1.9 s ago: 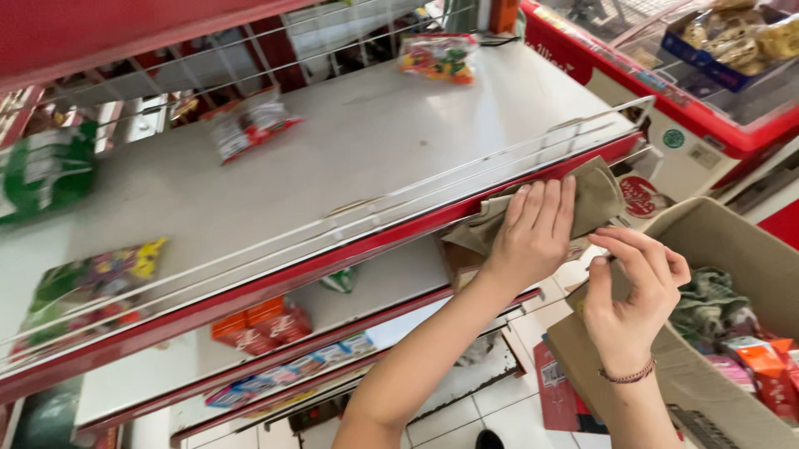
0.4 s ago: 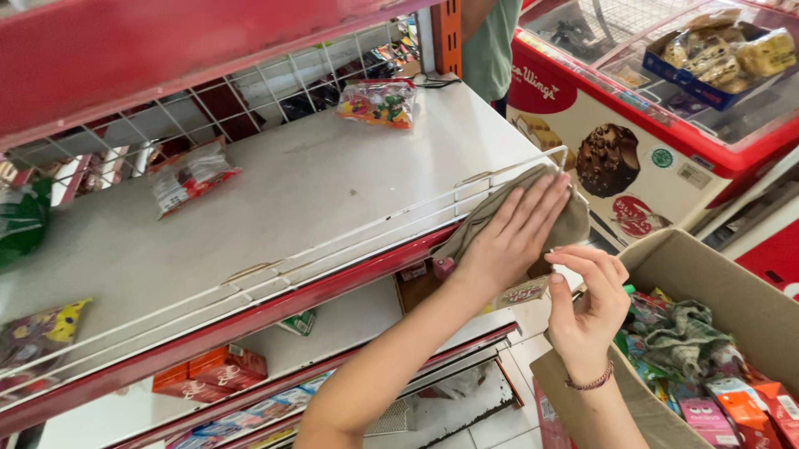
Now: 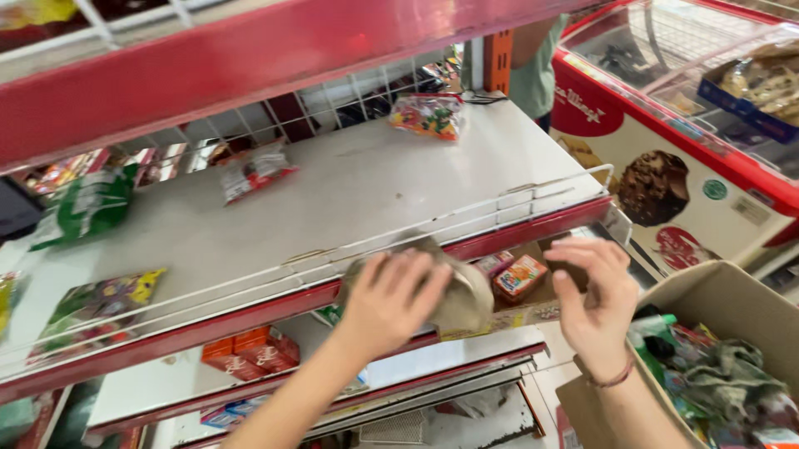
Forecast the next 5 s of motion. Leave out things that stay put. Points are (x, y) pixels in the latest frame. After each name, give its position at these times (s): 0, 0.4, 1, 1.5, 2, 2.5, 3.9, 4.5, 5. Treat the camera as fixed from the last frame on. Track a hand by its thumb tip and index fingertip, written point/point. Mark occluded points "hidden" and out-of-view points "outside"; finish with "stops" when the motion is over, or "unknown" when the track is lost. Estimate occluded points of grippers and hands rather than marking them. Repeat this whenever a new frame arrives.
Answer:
plain olive cloth: (424, 287) (146, 44) outside (154, 29) (499, 2) outside outside (259, 87) (566, 16)
left hand: (430, 295)/(444, 263) (245, 72)/outside (484, 14)/outside (279, 69)/outside (515, 60)/outside outside outside (347, 109)/(311, 38) (575, 42)/outside
right hand: (559, 271)/(553, 255) (552, 142)/(548, 131) (540, 92)/(536, 77) (523, 97)/(521, 85) (594, 82)/(584, 71) (626, 67)/(623, 61) (619, 100)/(622, 93) (597, 139)/(597, 126) (599, 162)/(602, 151)

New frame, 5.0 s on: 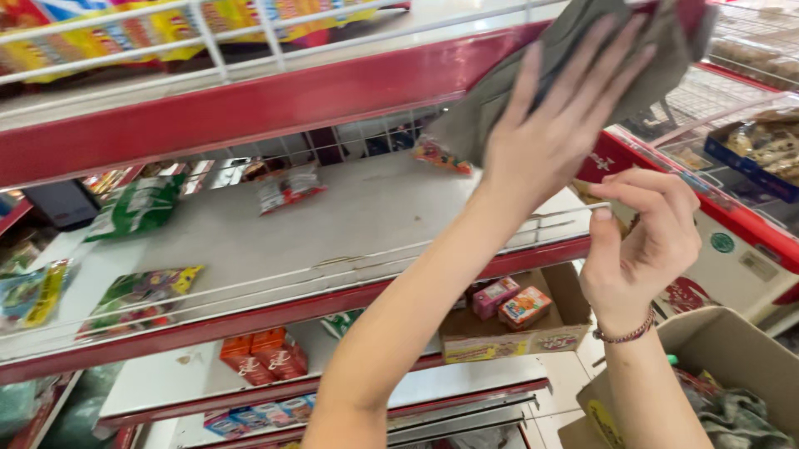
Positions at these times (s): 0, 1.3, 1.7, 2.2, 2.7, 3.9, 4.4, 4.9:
plain olive cloth: (568, 85) outside outside outside outside outside (77, 107) (377, 62)
left hand: (576, 105)/(628, 42) outside outside outside outside outside (127, 126)/(89, 58) (421, 84)/(436, 7)
right hand: (595, 202)/(597, 193) outside outside outside (14, 222)/outside (39, 212)/outside (269, 147)/(257, 141) (515, 130)/(513, 118)

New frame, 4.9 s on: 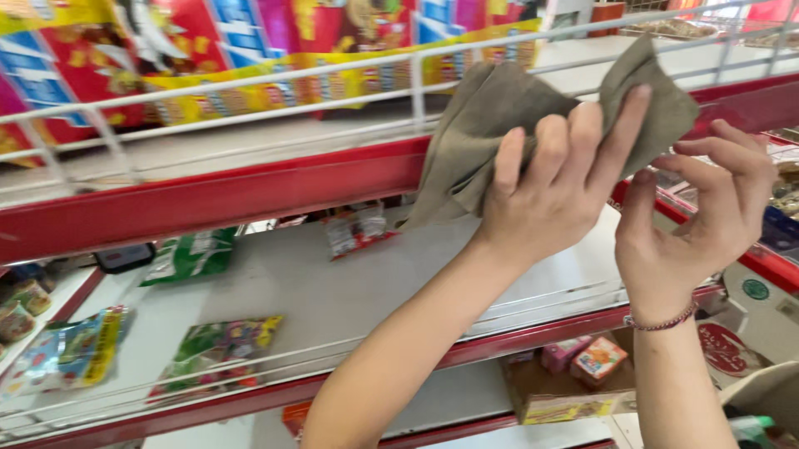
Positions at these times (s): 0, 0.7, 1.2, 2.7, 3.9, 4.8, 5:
plain olive cloth: (546, 128) (722, 100) (559, 131) (174, 215) outside outside outside
left hand: (587, 149)/(627, 87) (783, 146)/outside (611, 154)/(650, 98) (246, 232)/(207, 173) outside/(172, 437) outside/(1, 421) (82, 440)/(32, 408)
right hand: (653, 189)/(662, 179) outside (787, 182)/outside (329, 269)/(325, 201) (204, 441)/(201, 405) (211, 442)/(212, 402) (210, 443)/(212, 404)

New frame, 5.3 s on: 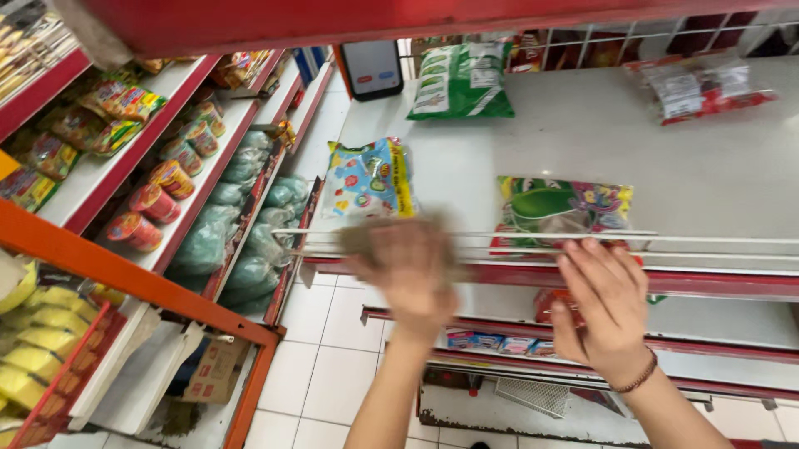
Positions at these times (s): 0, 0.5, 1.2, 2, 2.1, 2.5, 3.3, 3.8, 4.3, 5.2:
plain olive cloth: (399, 252) (583, 254) outside outside outside outside outside outside stops
left hand: (445, 266)/(438, 226) (637, 283)/(667, 245) outside outside outside outside outside outside outside outside
right hand: (561, 296)/(564, 259) (688, 313)/(704, 279) outside outside outside outside outside outside outside outside

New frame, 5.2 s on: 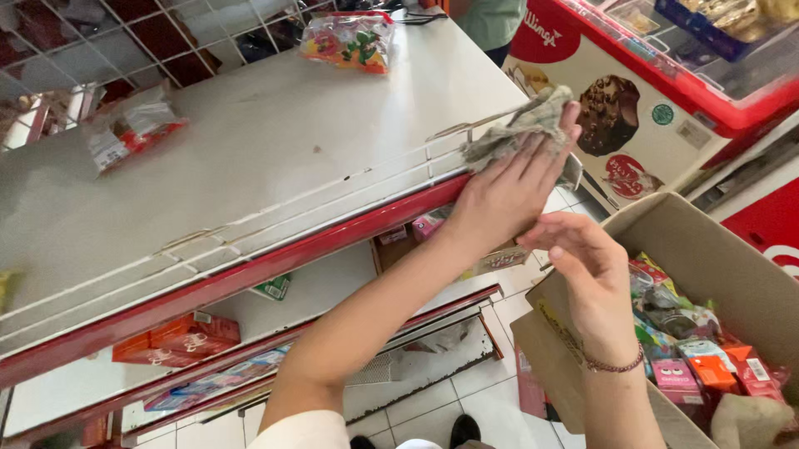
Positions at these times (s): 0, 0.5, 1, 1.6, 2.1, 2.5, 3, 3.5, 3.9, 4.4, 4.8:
green checked rag: (524, 131) (466, 169) (565, 197) (534, 131) (249, 273) (105, 352) outside outside outside outside outside
left hand: (539, 173)/(565, 125) (467, 222)/(485, 183) (559, 249)/(585, 216) (517, 184)/(532, 146) (294, 294)/(281, 265) (180, 359)/(119, 331) outside outside outside outside outside
right hand: (548, 253)/(540, 221) (517, 235)/(512, 209) (601, 245)/(597, 224) (570, 262)/(563, 239) (409, 283)/(399, 264) (260, 342)/(243, 326) (54, 426)/(34, 414) outside outside outside outside

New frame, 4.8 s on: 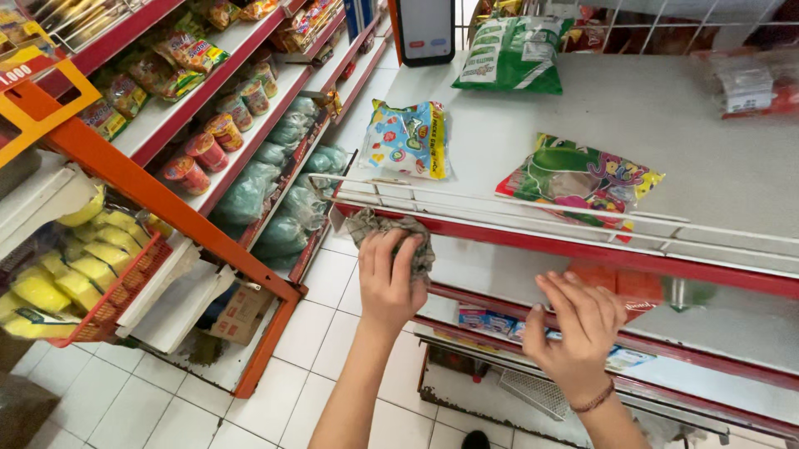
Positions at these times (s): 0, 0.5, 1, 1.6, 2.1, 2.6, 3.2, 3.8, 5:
green checked rag: (391, 241) (619, 275) outside outside outside hidden hidden hidden outside
left hand: (411, 267)/(412, 236) (650, 315)/(674, 284) outside outside unknown
right hand: (542, 304)/(541, 278) (672, 342)/(677, 324) outside outside outside unknown

